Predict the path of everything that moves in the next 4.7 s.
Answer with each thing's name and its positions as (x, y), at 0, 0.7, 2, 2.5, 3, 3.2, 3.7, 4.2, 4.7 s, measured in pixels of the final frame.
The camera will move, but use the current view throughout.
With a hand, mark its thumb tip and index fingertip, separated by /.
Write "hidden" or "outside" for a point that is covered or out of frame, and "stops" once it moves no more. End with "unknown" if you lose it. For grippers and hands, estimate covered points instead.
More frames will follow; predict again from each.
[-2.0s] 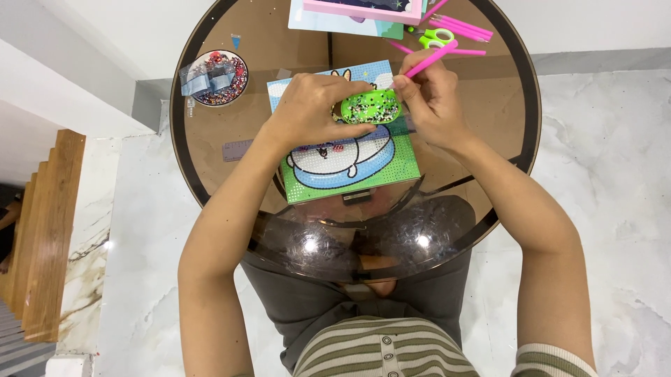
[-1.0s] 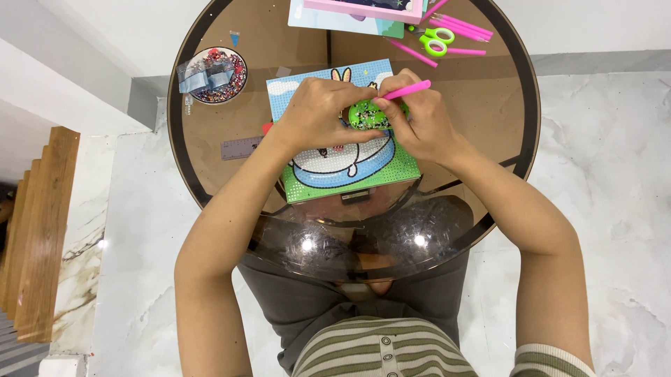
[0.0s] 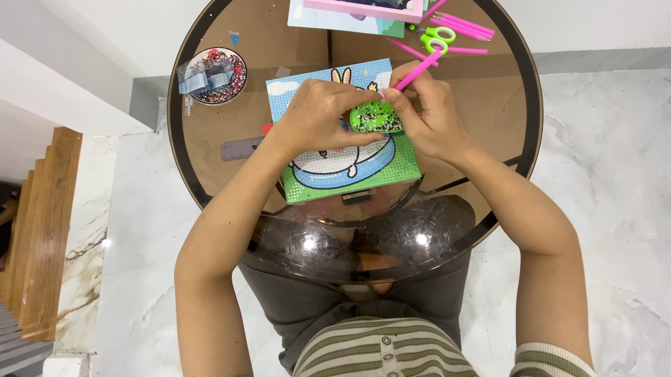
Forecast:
pink diamond painting pen: (413, 74) (421, 62) (415, 78) (419, 76) (423, 74) (427, 73) (414, 83) stops
right hand: (387, 89)/(386, 92) (395, 80)/(396, 81) (390, 91)/(392, 92) (394, 89)/(393, 91) (397, 85)/(396, 88) (399, 90)/(399, 92) (392, 99)/(393, 104) stops

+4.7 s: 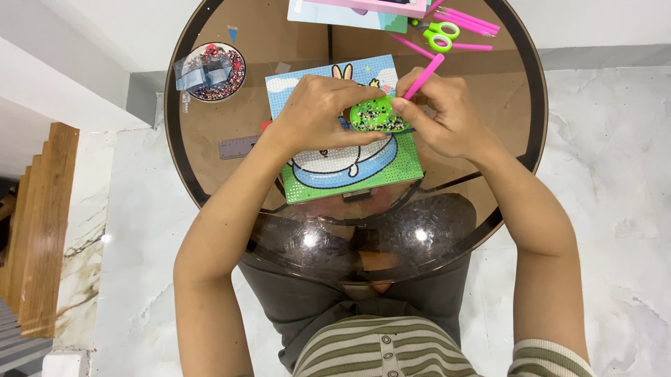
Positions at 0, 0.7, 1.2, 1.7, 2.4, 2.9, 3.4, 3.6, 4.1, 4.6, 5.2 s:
green oval bead tray: (379, 114) (377, 113) (374, 104) (353, 76) (352, 74) (349, 72) (345, 60) (349, 63) (349, 67) (351, 70) (355, 76)
pink diamond painting pen: (420, 79) (415, 87) (454, 60) (438, 138) (434, 142) (447, 128) (363, 100) (362, 102) (370, 102) stops
translucent purple ruler: (325, 134) (325, 134) (325, 134) (325, 134) (325, 134) (325, 134) (325, 134) (325, 134) (337, 145) stops
left hand: (386, 137)/(384, 93) (385, 136)/(383, 94) (377, 124)/(373, 83) (360, 98)/(348, 57) (359, 95)/(347, 56) (359, 94)/(345, 52) (356, 85)/(343, 41) (359, 89)/(347, 43) (359, 92)/(347, 48) (359, 94)/(348, 51) (364, 100)/(353, 56)
right hand: (394, 99)/(395, 105) (392, 105)/(396, 107) (424, 76)/(415, 79) (421, 152)/(420, 157) (419, 158)/(419, 162) (426, 142)/(422, 142) (369, 106)/(372, 96) (374, 106)/(381, 81) (414, 162)/(430, 144) (408, 136)/(429, 109) (373, 95)/(380, 88)

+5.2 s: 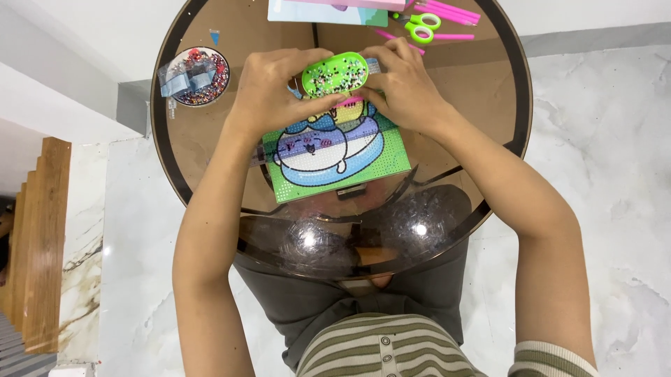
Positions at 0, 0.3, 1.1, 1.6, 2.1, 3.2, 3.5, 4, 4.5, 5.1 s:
green oval bead tray: (334, 75) (338, 78) (340, 79) (355, 97) (357, 102) stops
pink diamond painting pen: (353, 102) (358, 86) (372, 40) (437, 40) (406, 76) (398, 78) (401, 77) (398, 78) (390, 92) (389, 96)
translucent purple ruler: (318, 141) (316, 140) (306, 111) stops
left hand: (345, 99)/(331, 56) (349, 104)/(334, 57) (350, 103)/(336, 59) (362, 117)/(352, 79) (364, 125)/(354, 84) stops
right hand: (356, 93)/(363, 86) (348, 106)/(370, 92) (374, 46)/(373, 41) (404, 55)/(408, 50) (374, 88)/(377, 90) (369, 92)/(375, 95) (369, 91)/(375, 94) (368, 92)/(375, 98) (365, 104)/(373, 103) (364, 106)/(371, 106)

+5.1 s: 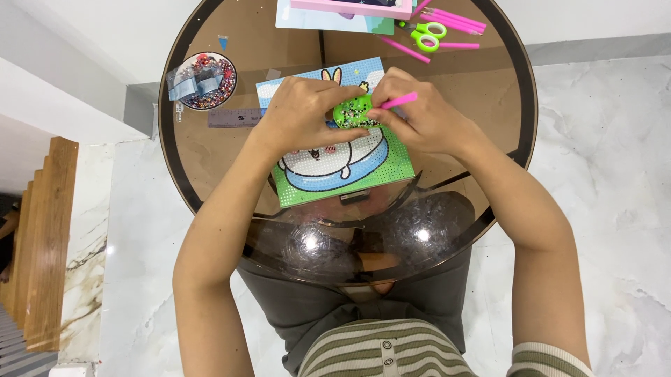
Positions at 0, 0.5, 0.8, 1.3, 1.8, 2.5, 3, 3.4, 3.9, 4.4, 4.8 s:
green oval bead tray: (364, 110) (364, 112) (363, 112) (364, 112) (365, 114) (365, 115) (364, 114) (364, 113) (365, 114) (364, 113) (352, 99)
pink diamond painting pen: (395, 103) (402, 91) (408, 83) (410, 85) (413, 74) (417, 71) (409, 84) (410, 85) (411, 82) (411, 81) (433, 76)
left hand: (369, 135)/(360, 93) (370, 136)/(362, 96) (369, 136)/(361, 94) (368, 134)/(361, 94) (369, 135)/(365, 94) (369, 136)/(365, 95) (370, 137)/(362, 95) (368, 135)/(362, 95) (369, 136)/(363, 95) (369, 136)/(363, 94) (358, 121)/(349, 81)
right hand: (370, 112)/(377, 112) (373, 106)/(379, 106) (378, 98)/(380, 97) (380, 95)/(383, 96) (381, 87)/(383, 92) (384, 86)/(387, 93) (379, 97)/(384, 104) (378, 96)/(384, 102) (381, 95)/(386, 101) (380, 94)/(384, 101) (398, 89)/(388, 91)

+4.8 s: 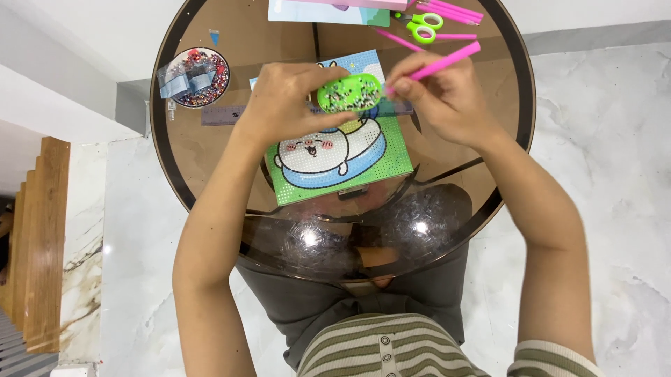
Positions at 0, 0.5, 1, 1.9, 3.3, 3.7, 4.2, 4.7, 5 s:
green oval bead tray: (349, 93) (346, 84) (345, 83) (342, 77) (344, 81) (345, 82) (347, 85) (347, 87) (351, 92)
pink diamond painting pen: (432, 68) (431, 133) (427, 136) hidden hidden hidden hidden hidden (415, 6)
translucent purple ruler: (307, 110) (307, 110) (307, 110) (307, 110) (319, 137) (314, 117) stops
left hand: (356, 115)/(346, 75) (354, 105)/(342, 66) (353, 105)/(341, 64) (349, 103)/(336, 57) (353, 107)/(338, 61) (352, 107)/(340, 63) (354, 107)/(342, 64) (355, 110)/(343, 67) (357, 114)/(347, 73)
right hand: (397, 82)/(386, 84) (412, 149)/(412, 160) (410, 154)/(410, 163) (364, 77)/(382, 81) (410, 158)/(426, 126) (407, 116)/(418, 90) (370, 84)/(359, 67) (369, 80)/(364, 75) (405, 19)/(413, 25)

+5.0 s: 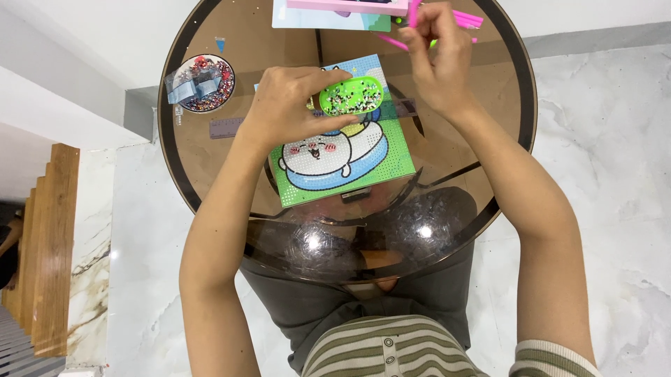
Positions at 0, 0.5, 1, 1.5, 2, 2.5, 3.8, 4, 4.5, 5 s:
green oval bead tray: (351, 96) (355, 102) (355, 103) (356, 105) (356, 106) (355, 105) (345, 89) (345, 88) (343, 88) (339, 84)
pink diamond painting pen: (413, 13) (402, 71) (394, 79) (395, 79) (393, 79) (393, 79) (390, 94) (389, 97) (389, 99) (392, 75)
left hand: (358, 118)/(348, 78) (363, 124)/(354, 85) (361, 125)/(353, 88) (362, 126)/(354, 88) (363, 128)/(353, 90) (363, 128)/(353, 90) (353, 109)/(338, 70) (353, 109)/(338, 70) (352, 108)/(336, 68) (349, 105)/(333, 67)
right hand: (404, 26)/(412, 31) (371, 84)/(367, 83) (363, 89)/(363, 92) (363, 90)/(364, 92) (363, 91)/(364, 92) (362, 93)/(363, 96) (385, 112)/(393, 118) (384, 114)/(393, 119) (384, 116)/(392, 121) (383, 94)/(389, 101)

